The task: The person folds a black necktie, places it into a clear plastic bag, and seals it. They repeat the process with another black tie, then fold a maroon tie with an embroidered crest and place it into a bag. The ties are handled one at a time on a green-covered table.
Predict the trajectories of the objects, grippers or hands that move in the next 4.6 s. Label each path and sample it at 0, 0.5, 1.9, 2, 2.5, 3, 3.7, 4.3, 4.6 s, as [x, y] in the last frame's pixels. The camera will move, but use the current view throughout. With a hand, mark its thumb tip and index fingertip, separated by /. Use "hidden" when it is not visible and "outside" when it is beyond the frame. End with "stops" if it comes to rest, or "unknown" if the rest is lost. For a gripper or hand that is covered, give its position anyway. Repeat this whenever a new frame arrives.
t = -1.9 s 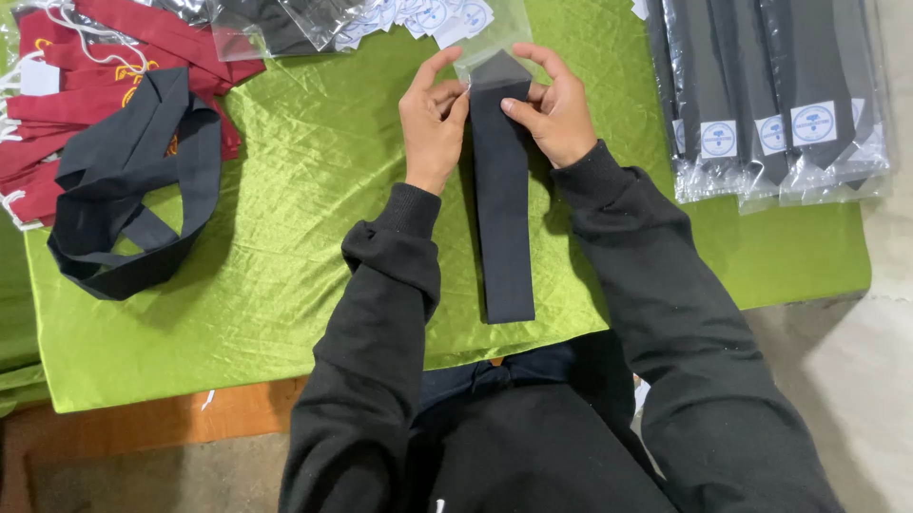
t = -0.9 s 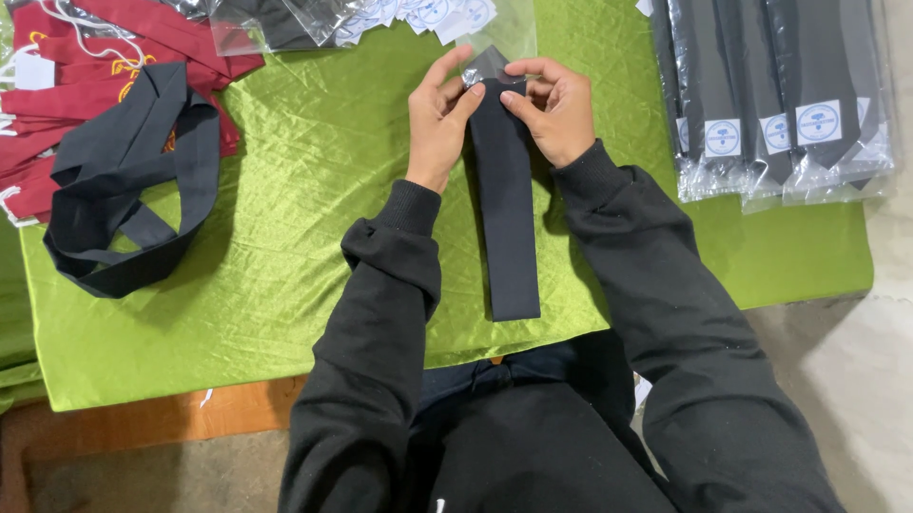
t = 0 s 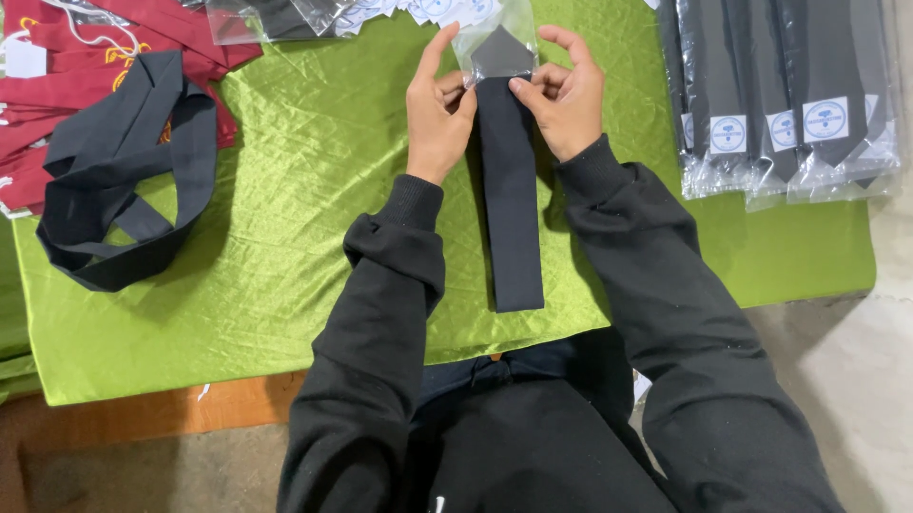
folded black necktie: [511, 174] [509, 178] [510, 185] [510, 204] [511, 189] [512, 180] [515, 175] stops
clear plastic bag: [492, 24] [492, 18] [468, 21] [473, 23] [477, 18] [477, 1] [487, 3] [479, 5] [481, 7]
left hand: [470, 85]/[456, 23] [448, 54]/[450, 47] [458, 64]/[437, 40] [458, 57]/[441, 40] [465, 60]/[448, 33] [458, 62]/[456, 38] [475, 87]/[473, 56] [473, 66]/[470, 41] [479, 70]/[478, 35]
right hand: [513, 79]/[538, 32] [507, 82]/[525, 35] [517, 89]/[505, 85] [505, 109]/[491, 109] [505, 87]/[500, 79] [509, 78]/[529, 70] [515, 74]/[549, 22] [510, 83]/[516, 49] [512, 76]/[538, 25]

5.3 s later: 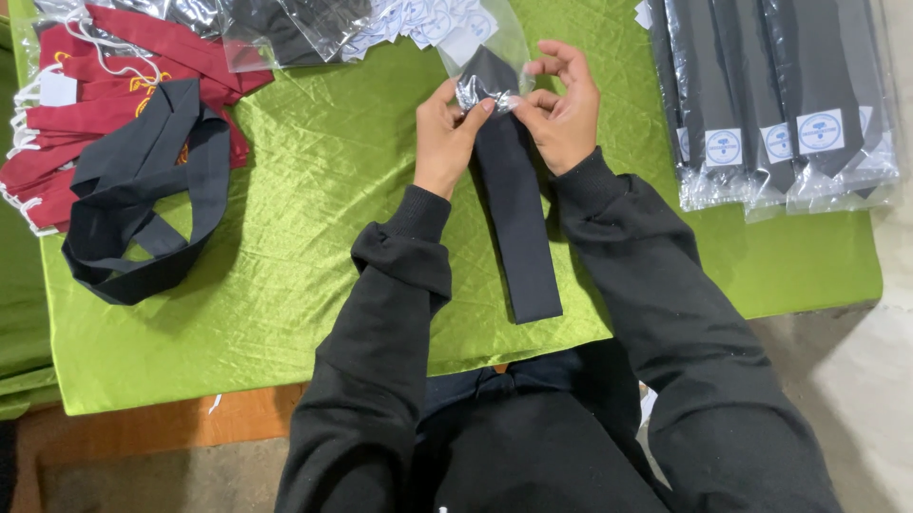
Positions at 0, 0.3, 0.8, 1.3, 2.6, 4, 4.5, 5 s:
folded black necktie: [514, 188] [498, 185] [500, 186] [495, 185] [503, 183] [498, 181] [499, 175] [496, 157]
clear plastic bag: [478, 40] [458, 41] [452, 49] [448, 43] [456, 40] [456, 30] [464, 27] [466, 33]
white label with blue logo: hidden hidden hidden [506, 28] [488, 130] [476, 102] [477, 97] [475, 75]
left hand: [493, 99]/[485, 72] [465, 93]/[467, 87] [471, 97]/[463, 67] [452, 81]/[458, 64] [452, 78]/[446, 49] [468, 87]/[449, 49] [478, 99]/[455, 57] [476, 104]/[443, 65]
right hand: [512, 96]/[540, 49] [521, 61]/[516, 54] [486, 16]/[501, 29] [520, 11]/outside [493, 131]/[504, 114] [491, 100]/[501, 106] [495, 139]/[526, 131] [492, 168]/[519, 133]

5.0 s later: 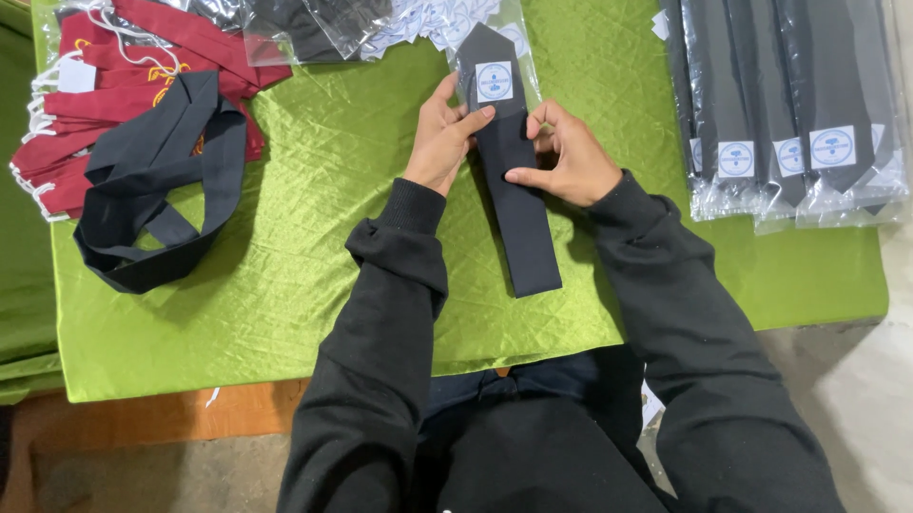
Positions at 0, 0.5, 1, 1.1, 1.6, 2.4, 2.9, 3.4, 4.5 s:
folded black necktie: [511, 162] [504, 126] [496, 98] [497, 80] [490, 62] [487, 54] [490, 47] [493, 43] [493, 132]
clear plastic bag: [486, 40] [488, 40] [486, 41] [486, 40] [487, 41] [486, 42] [493, 44] [493, 43] [496, 130]
white label with blue logo: [494, 81] [488, 40] [484, 15] [479, 1] hidden hidden hidden hidden [559, 119]
left hand: [493, 110]/[460, 70] [494, 110]/[469, 69] [494, 109]/[474, 68] [492, 107]/[464, 71] [493, 108]/[454, 72] [497, 106]/[458, 71] [504, 113]/[466, 68] [509, 139]/[470, 78] [364, 86]/[356, 70]
right hand: [506, 173]/[535, 140] [502, 159]/[533, 134] [514, 160]/[529, 147] [524, 134]/[541, 134] [520, 141]/[545, 133] [521, 152]/[529, 139] [520, 132]/[539, 130] [521, 129]/[536, 132] [604, 65]/[611, 70]

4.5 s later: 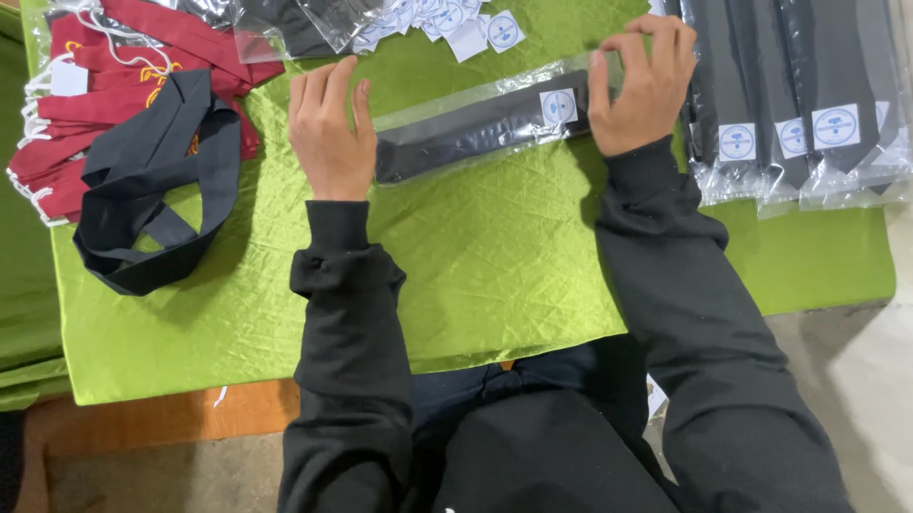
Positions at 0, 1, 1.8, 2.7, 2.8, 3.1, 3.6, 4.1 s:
folded black necktie: [492, 123] [494, 122] [491, 125] [478, 82] [485, 96] [491, 101] [486, 108] [483, 101]
clear plastic bag: [495, 120] [498, 121] [493, 124] [482, 84] [487, 96] [491, 101] stops
left hand: [361, 78]/[352, 62] [471, 146]/[450, 95] [363, 118]/[335, 103] [366, 104]/[349, 110] [362, 120]/[361, 134] [368, 120]/[356, 115] [388, 125]/[353, 95] [374, 152]/[350, 91]
right hand: [604, 50]/[611, 55] [524, 107]/[533, 57] [604, 73]/[598, 42] [605, 56]/[604, 45] [606, 48]/[610, 85] [597, 55]/[602, 42] [587, 67]/[592, 57] [579, 70]/[586, 57]

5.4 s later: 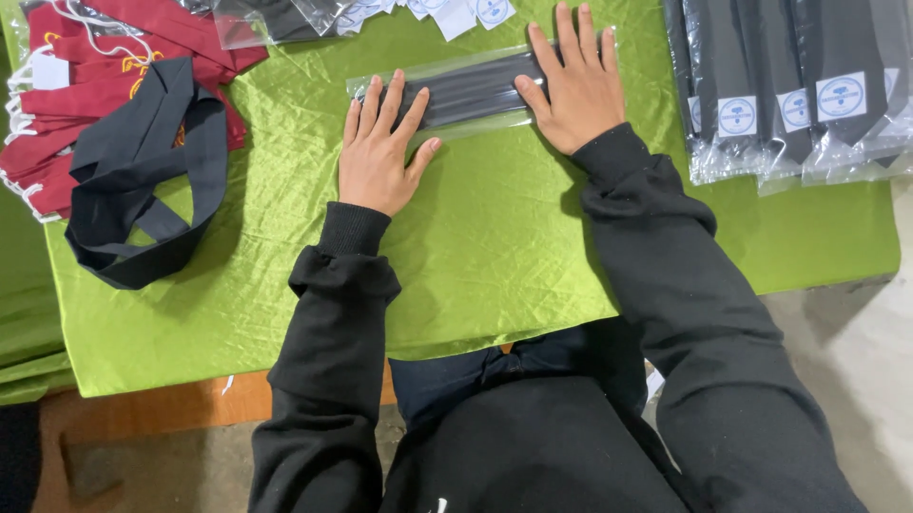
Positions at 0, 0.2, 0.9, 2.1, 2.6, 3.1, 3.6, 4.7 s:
folded black necktie: [481, 88] [480, 88] [481, 88] hidden [819, 21] [797, 9] stops
clear plastic bag: [484, 88] [484, 88] [487, 88] hidden [819, 24] [798, 15] stops
loose black necktie: [150, 167] [150, 167] [150, 167] [150, 167] [150, 167] [150, 167] [148, 169] [320, 172]
left hand: [437, 139]/[426, 89] [438, 139]/[427, 89] [373, 112]/[332, 86] [306, 97]/[334, 90] [320, 97]/[347, 96] [291, 103]/[291, 99] [183, 96]/[139, 70] [445, 97]/[472, 64]
right hand: [516, 79]/[531, 25] [534, 62]/[547, 14] [472, 163]/[478, 76] unknown

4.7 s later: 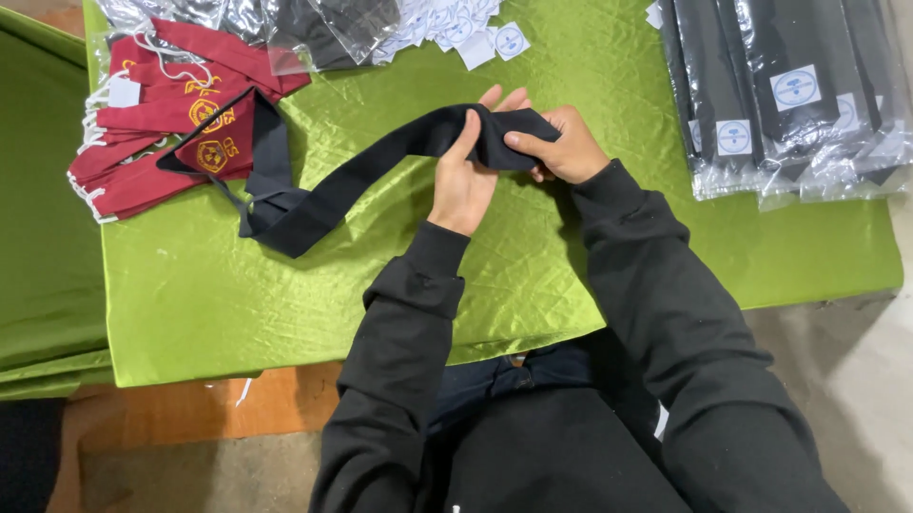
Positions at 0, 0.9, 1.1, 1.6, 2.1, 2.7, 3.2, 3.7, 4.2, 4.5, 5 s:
loose black necktie: [349, 178] [342, 178] [341, 170] [356, 173] [351, 164] [371, 166] [401, 147] [434, 137] [473, 127] [487, 123] [515, 120]
left hand: [463, 112]/[487, 85] [419, 115]/[434, 73] [411, 114]/[426, 75] [427, 134]/[432, 94] [418, 111]/[431, 80] [441, 118]/[435, 96] [451, 115]/[465, 101] [449, 118]/[461, 101] [437, 119]/[448, 101] [421, 121]/[434, 104] [447, 128]/[454, 100]
right hand: [504, 133]/[525, 156] [440, 183]/[426, 123] [488, 115]/[506, 54] [463, 150]/[478, 82] [497, 106]/[504, 112] [524, 100]/[505, 105] [521, 101]/[508, 96] [533, 94]/[519, 87] [528, 96]/[530, 92] [539, 92]/[521, 87] [487, 126]/[484, 107]

